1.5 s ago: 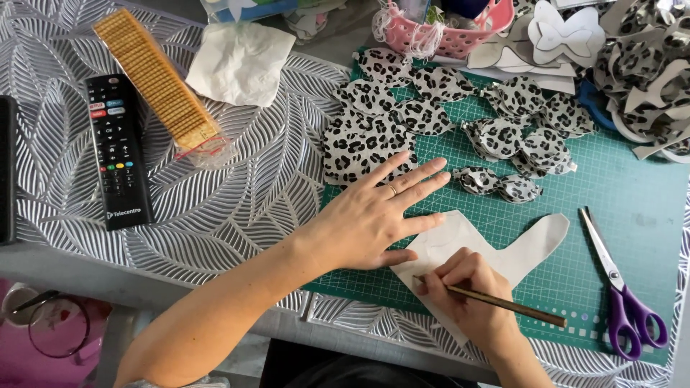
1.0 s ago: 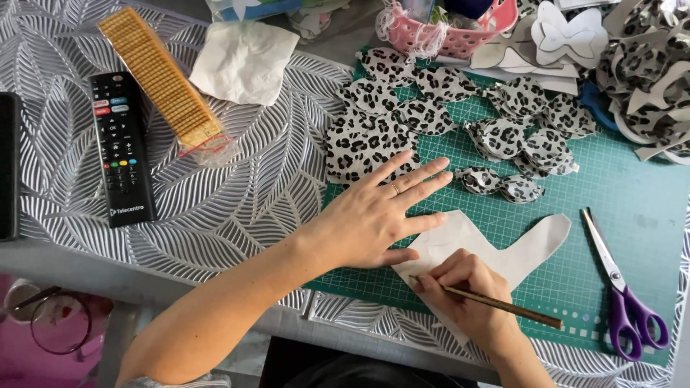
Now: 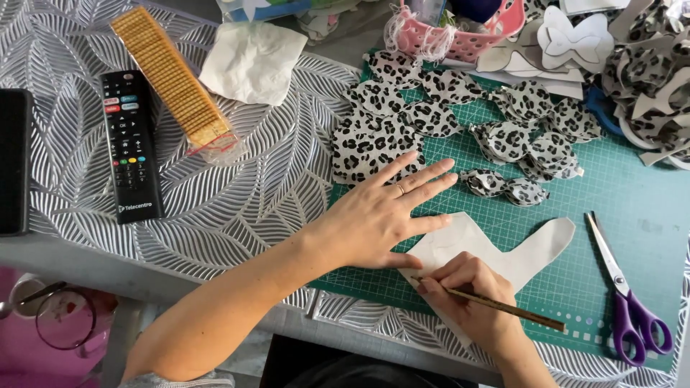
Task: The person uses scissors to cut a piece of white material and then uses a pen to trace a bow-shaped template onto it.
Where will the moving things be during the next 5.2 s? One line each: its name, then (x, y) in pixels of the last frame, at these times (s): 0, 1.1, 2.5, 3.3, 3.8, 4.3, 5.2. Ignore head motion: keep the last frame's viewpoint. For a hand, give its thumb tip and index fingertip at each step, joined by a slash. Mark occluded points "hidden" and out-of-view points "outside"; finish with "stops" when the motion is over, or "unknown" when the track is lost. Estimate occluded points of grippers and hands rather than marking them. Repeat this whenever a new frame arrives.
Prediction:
dark gold pencil: (491, 303) (585, 264) (563, 269) (560, 273) (552, 274) (544, 277) (537, 281)
left hand: (423, 270)/(453, 215) (431, 292)/(473, 233) stops
right hand: (425, 288)/(445, 288) (513, 238)/(533, 246) (502, 236)/(521, 247) (498, 238)/(517, 249) (491, 239)/(510, 251) (482, 244)/(497, 252) (471, 253)/(488, 259)

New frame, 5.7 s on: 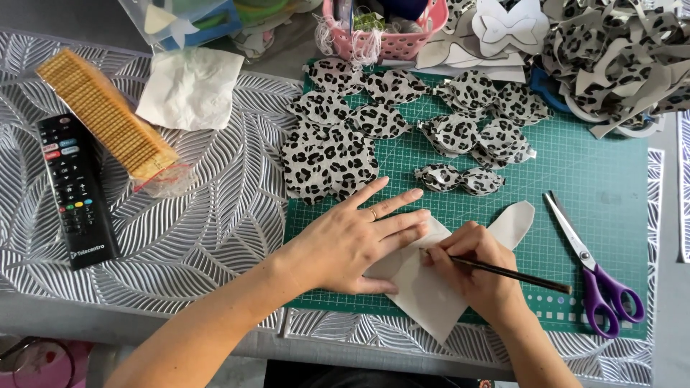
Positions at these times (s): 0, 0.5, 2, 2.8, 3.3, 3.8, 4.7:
dark gold pencil: (497, 269) (496, 271) (495, 291) (493, 292) (491, 297) (483, 302) (477, 304)
right hand: (432, 253)/(450, 256) (433, 260)/(452, 266) (434, 263)/(450, 273) (432, 264)/(446, 275) (434, 265)/(451, 278) (425, 268)/(441, 278) (419, 270)/(438, 281)

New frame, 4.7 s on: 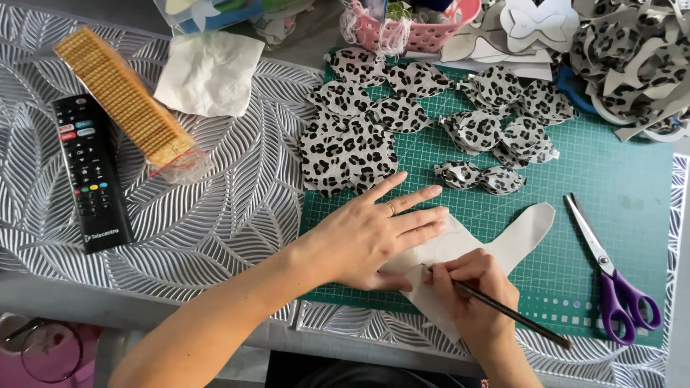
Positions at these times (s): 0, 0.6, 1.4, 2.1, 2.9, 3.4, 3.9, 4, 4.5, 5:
dark gold pencil: (496, 305) (490, 309) (487, 309) (487, 309) (507, 301) (552, 297) (570, 255) (557, 262) (549, 263) (551, 264)
left hand: (415, 295)/(447, 225) (410, 273)/(446, 224) (408, 276)/(445, 225) (407, 277)/(446, 225) (406, 273)/(445, 225) (412, 276)/(446, 226) (427, 300)/(465, 230) stops
right hand: (437, 268)/(456, 280) (425, 277)/(444, 285) (421, 287)/(438, 291) (418, 293)/(440, 296) (445, 268)/(461, 279) (483, 260)/(501, 272) (497, 236)/(519, 241) (491, 235)/(512, 245) (487, 233)/(503, 245) (484, 236)/(500, 244)

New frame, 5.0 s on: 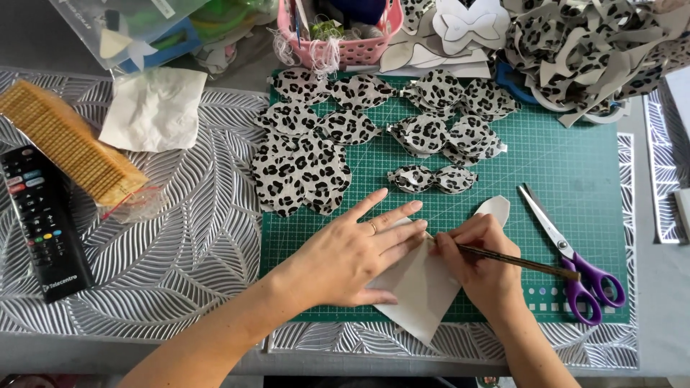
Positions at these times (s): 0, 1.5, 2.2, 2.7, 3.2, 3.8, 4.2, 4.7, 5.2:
dark gold pencil: (503, 258) (505, 266) (505, 268) (506, 264) (504, 288) (478, 301) (478, 300) (480, 299) (490, 296)
right hand: (441, 237)/(455, 244) (441, 245)/(456, 254) (439, 249)/(455, 260) (443, 243)/(458, 251) (437, 265)/(457, 273) (415, 277)/(430, 283) (416, 276)/(429, 281) (418, 274)/(435, 282) (427, 268)/(442, 279)

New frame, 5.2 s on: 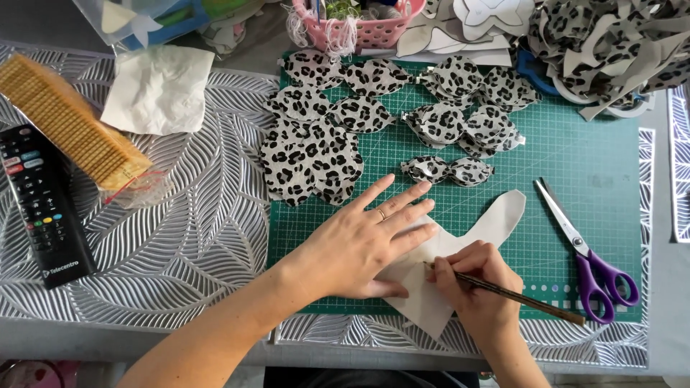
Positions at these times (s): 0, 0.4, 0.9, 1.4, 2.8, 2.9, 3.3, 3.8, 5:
dark gold pencil: (505, 292) (512, 290) (508, 289) (519, 287) (495, 296) (494, 296) (492, 299) (495, 302) (473, 316)
left hand: (409, 300)/(435, 226) (408, 300)/(437, 226) (406, 299)/(439, 226) (405, 298)/(438, 223) (412, 277)/(436, 226) (410, 276)/(436, 226) stops
right hand: (439, 262)/(455, 274) (447, 258)/(466, 272) (442, 259)/(458, 270) (456, 253)/(470, 265) (430, 267)/(450, 278) (428, 269)/(447, 278) (427, 269)/(446, 280) (427, 278)/(445, 288) (403, 304)/(426, 308)

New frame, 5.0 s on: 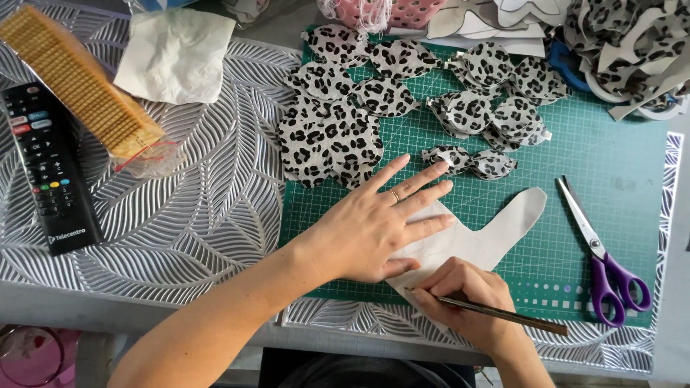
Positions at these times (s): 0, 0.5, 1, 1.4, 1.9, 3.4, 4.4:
dark gold pencil: (487, 310) (486, 324) (487, 323) (541, 294) (515, 293) (503, 308) (487, 311)
left hand: (421, 268)/(453, 216) (419, 278)/(454, 215) (419, 277)/(454, 216) (419, 280)/(453, 218) (410, 277)/(444, 230) stops
right hand: (415, 294)/(439, 300) (414, 291)/(434, 302) (417, 291)/(437, 304) (480, 261)/(495, 264) (445, 262)/(466, 273) (431, 282)/(451, 291) (412, 300)/(434, 299)

